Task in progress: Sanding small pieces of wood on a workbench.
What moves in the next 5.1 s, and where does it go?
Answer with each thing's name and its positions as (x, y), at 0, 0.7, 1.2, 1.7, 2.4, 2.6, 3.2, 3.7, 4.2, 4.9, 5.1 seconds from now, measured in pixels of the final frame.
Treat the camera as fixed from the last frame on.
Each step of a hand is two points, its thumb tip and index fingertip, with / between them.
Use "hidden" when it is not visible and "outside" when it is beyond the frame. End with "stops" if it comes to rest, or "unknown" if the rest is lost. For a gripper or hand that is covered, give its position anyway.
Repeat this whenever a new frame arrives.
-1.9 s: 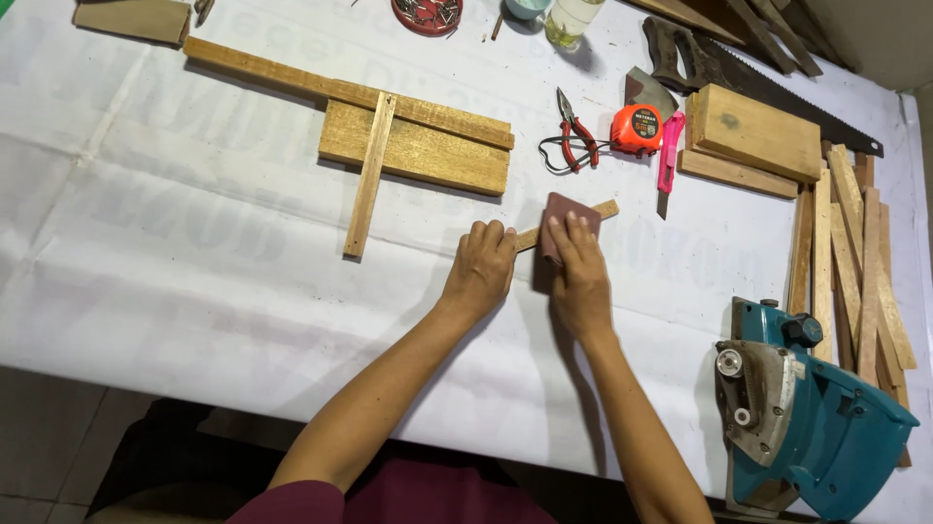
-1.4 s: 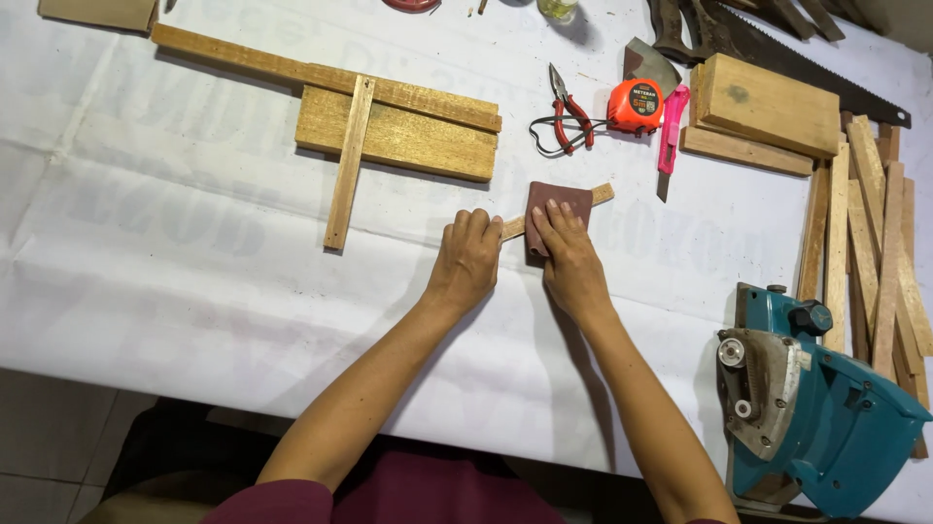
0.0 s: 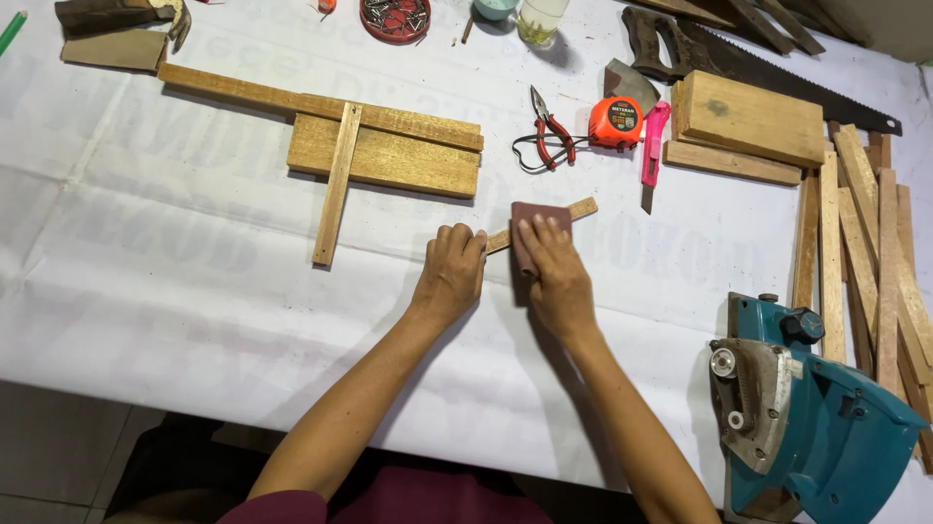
folded maroon sandpaper: (539, 236) (579, 221) (560, 231) (516, 255) (561, 232) (523, 247) (571, 226) (578, 219) (518, 235) (529, 233) (536, 227)
left hand: (480, 253)/(481, 235) (476, 252)/(479, 239) (480, 253)/(481, 236) (478, 252)/(480, 235) (478, 245)/(479, 246) (478, 240)/(486, 246) (475, 238)/(479, 245) (466, 239)/(474, 246) stops
right hand: (547, 263)/(527, 221) (584, 250)/(567, 200) (561, 266)/(538, 216) (515, 288)/(496, 239) (556, 270)/(546, 215) (514, 273)/(507, 230) (569, 261)/(556, 205) (574, 248)/(561, 197) (520, 266)/(499, 218) (528, 260)/(512, 213) (533, 255)/(517, 210)

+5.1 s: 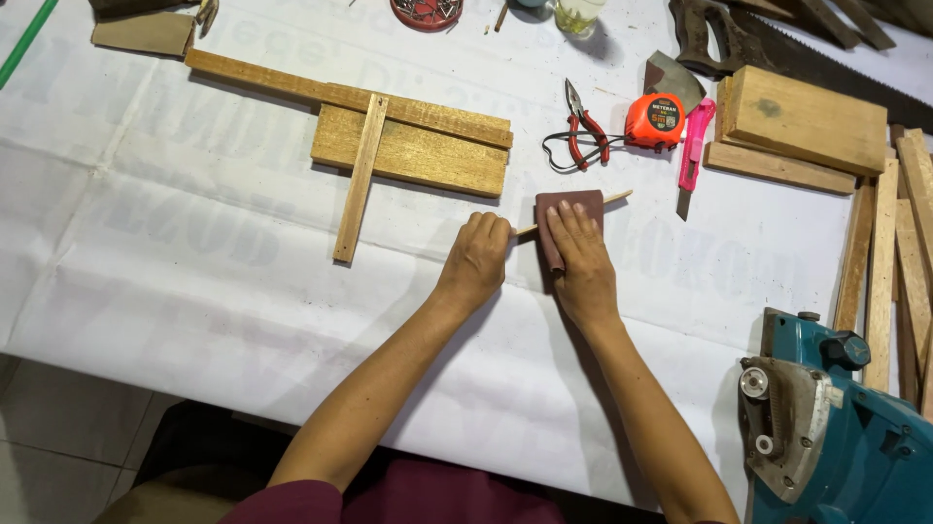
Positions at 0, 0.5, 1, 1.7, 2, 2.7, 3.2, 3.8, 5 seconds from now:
folded maroon sandpaper: (570, 227) (647, 241) (624, 257) (614, 220) (640, 243) (616, 220) (612, 225) (637, 261) (648, 274)
short thin wooden strip: (558, 220) (591, 254) (614, 264) (646, 279) (651, 288) (652, 274) (653, 277) (654, 269) (646, 267)
left hand: (497, 238)/(503, 246) (528, 238)/(532, 241) (590, 224)/(604, 215) (604, 254)/(616, 229) (627, 271)/(648, 238) (609, 237)/(626, 217) (599, 242)/(624, 223) (619, 281)/(644, 261) (629, 291)/(649, 271)
right hand: (566, 255)/(551, 210) (634, 266)/(636, 220) (614, 302)/(675, 254) (662, 315)/(666, 302) (664, 317)/(667, 305) (674, 328)/(675, 306) (678, 326)/(675, 309) (681, 327)/(679, 311) (673, 327)/(672, 313)

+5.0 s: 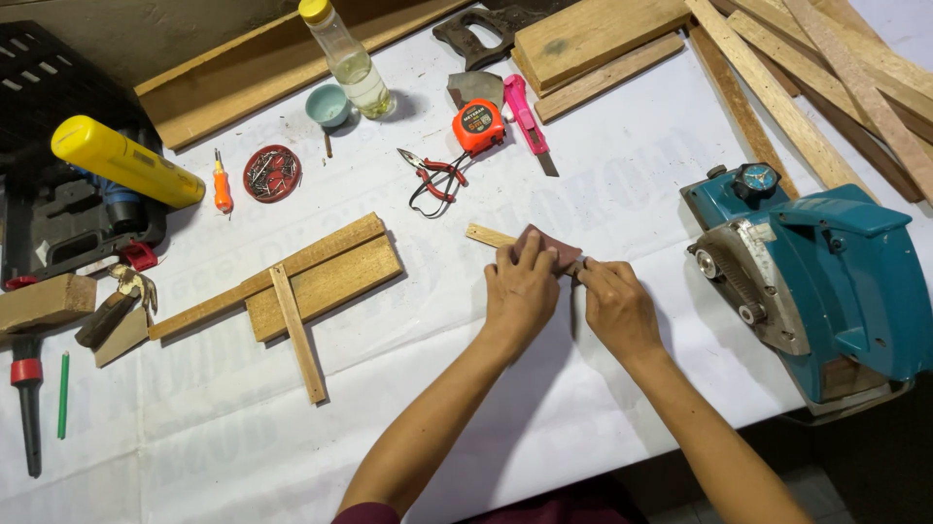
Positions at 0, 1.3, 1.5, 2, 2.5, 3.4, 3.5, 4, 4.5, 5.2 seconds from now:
folded maroon sandpaper: (545, 253) (473, 239) (496, 239) (465, 237) (498, 242) (517, 251) (489, 245) (531, 254) (452, 246) (453, 247)
short thin wooden strip: (534, 252) (529, 258) (538, 262) (524, 255) (535, 259) (504, 254) stops
left hand: (541, 278)/(543, 250) (478, 261)/(484, 226) (497, 265)/(504, 230) (466, 261)/(472, 224) (497, 267)/(502, 233) (523, 278)/(524, 243) (491, 278)/(495, 241) (530, 279)/(531, 245) (453, 270)/(458, 233) (455, 272)/(456, 234)
right hand: (593, 282)/(583, 272) (586, 272)/(574, 258) (586, 274)/(573, 259) (584, 271)/(573, 258) (586, 273)/(574, 258) (568, 273)/(550, 254) (568, 271)/(551, 250) (570, 279)/(560, 260) (570, 278)/(558, 246) (571, 278)/(559, 246)

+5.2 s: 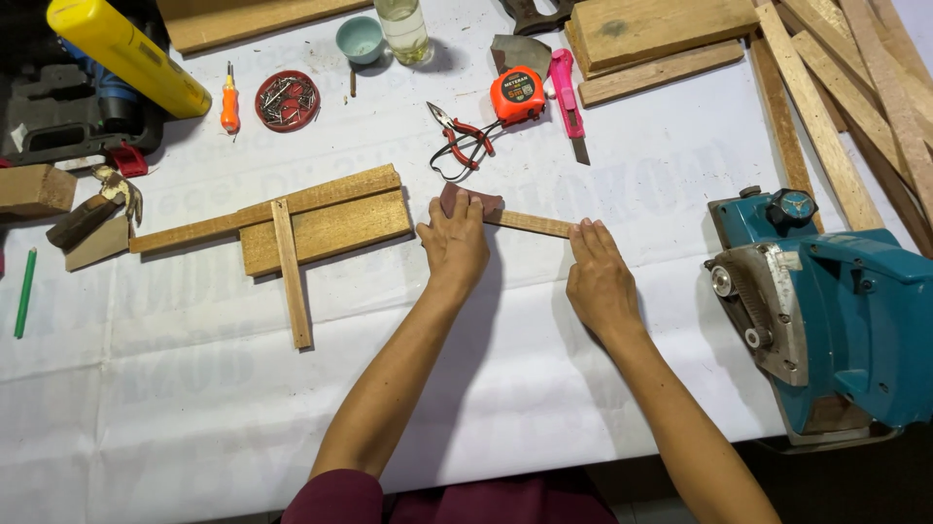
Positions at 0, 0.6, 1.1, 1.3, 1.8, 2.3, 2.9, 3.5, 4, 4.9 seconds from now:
folded maroon sandpaper: (469, 210) (473, 212) (489, 208) (515, 226) (497, 236) (463, 246) (460, 246) (507, 205) (466, 242) (517, 217)
short thin wooden strip: (528, 223) (527, 225) (526, 230) (517, 232) (502, 233) (461, 226) (449, 234) (450, 238) (461, 226) (454, 234)
left hand: (466, 235)/(475, 197) (467, 243)/(476, 202) (486, 211)/(483, 196) (503, 227)/(504, 217) (458, 247)/(467, 230) (427, 268)/(428, 255) (427, 269)/(424, 265) (429, 270)/(424, 254) (425, 264)/(423, 253) (422, 261)/(419, 250)
right hand: (584, 263)/(578, 228) (586, 265)/(579, 231) (512, 289)/(550, 213) (494, 274)/(513, 209) (509, 266)/(485, 219) (464, 272)/(441, 241) (472, 271)/(438, 238) (507, 229)/(484, 195) (468, 272)/(442, 239) (518, 244)/(491, 207)

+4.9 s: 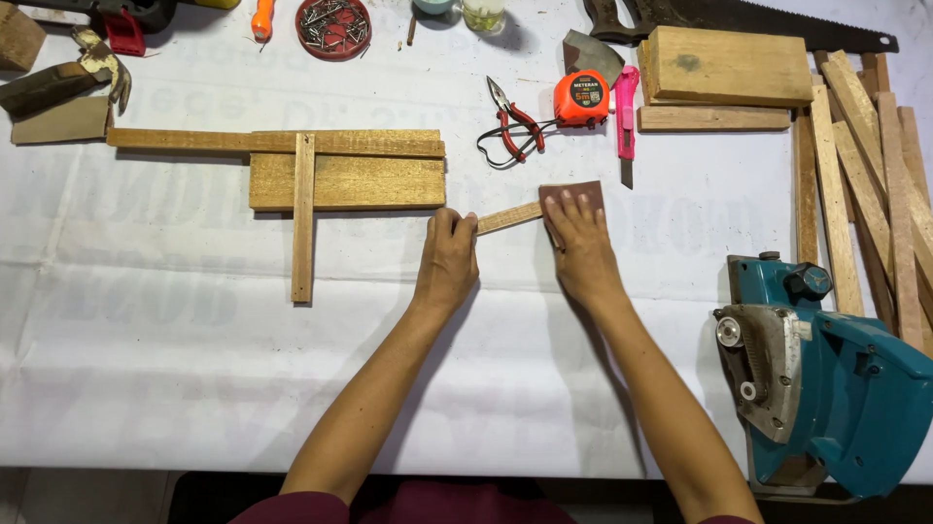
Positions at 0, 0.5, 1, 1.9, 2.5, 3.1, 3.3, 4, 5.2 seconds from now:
folded maroon sandpaper: (571, 215) (524, 228) (597, 207) (608, 211) (592, 226) (542, 231) (595, 232) (591, 247) (635, 282)
short thin wooden strip: (520, 214) (531, 214) (531, 216) (539, 222) (538, 225) (540, 225) (547, 228) (619, 247) (610, 252)
left hand: (474, 232)/(472, 220) (476, 231)/(475, 221) (477, 231)/(474, 223) (481, 231)/(478, 229) (483, 229)/(477, 240) (481, 229)/(476, 236) (493, 229)/(487, 237) (548, 236)/(557, 232) (546, 236)/(557, 236)
right hand: (563, 241)/(550, 198) (512, 258)/(503, 215) (584, 232)/(579, 187) (596, 240)/(592, 188) (575, 245)/(573, 205) (527, 253)/(523, 213) (581, 256)/(576, 210) (565, 267)/(578, 224) (608, 298)/(629, 253)

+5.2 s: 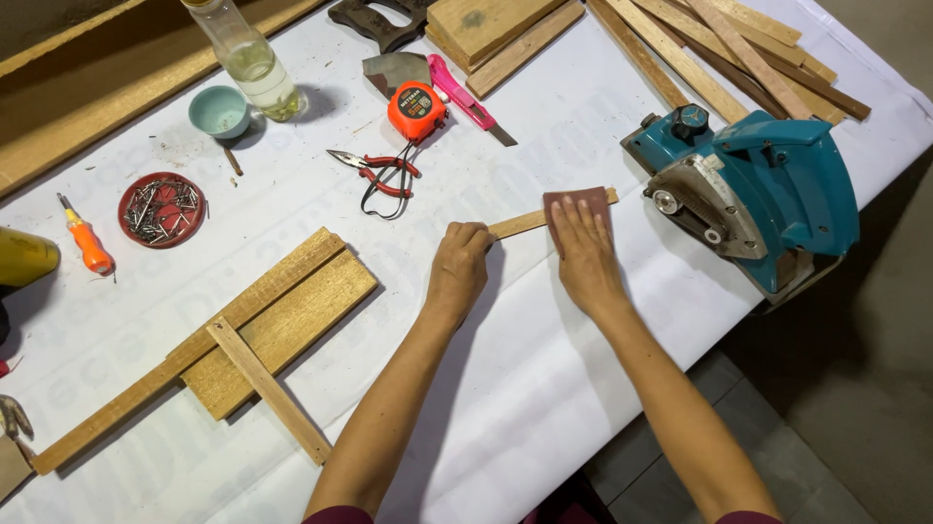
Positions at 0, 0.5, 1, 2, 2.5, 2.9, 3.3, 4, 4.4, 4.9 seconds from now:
folded maroon sandpaper: (577, 221) (524, 235) (605, 214) (573, 221) (599, 215) (523, 238) (598, 221) (578, 224) (536, 230) (510, 228)
short thin wooden strip: (542, 218) (543, 216) (546, 216) (538, 217) (540, 219) (547, 224) (541, 227) (540, 230) (523, 228) (525, 232)
left hand: (483, 243)/(491, 236) (478, 244)/(493, 235) (483, 241)/(492, 237) (481, 238)/(488, 237) (480, 239)/(488, 236) (480, 239)/(487, 235) (486, 238)/(485, 240) (485, 239)/(486, 238) (461, 238)/(473, 227) (558, 231)/(505, 200)
right hand: (567, 249)/(555, 203) (512, 261)/(501, 219) (592, 239)/(587, 192) (565, 249)/(554, 200) (588, 241)/(580, 196) (510, 262)/(499, 224) (585, 247)/(579, 200) (567, 253)/(555, 208) (534, 262)/(527, 218) (580, 243)/(569, 211)

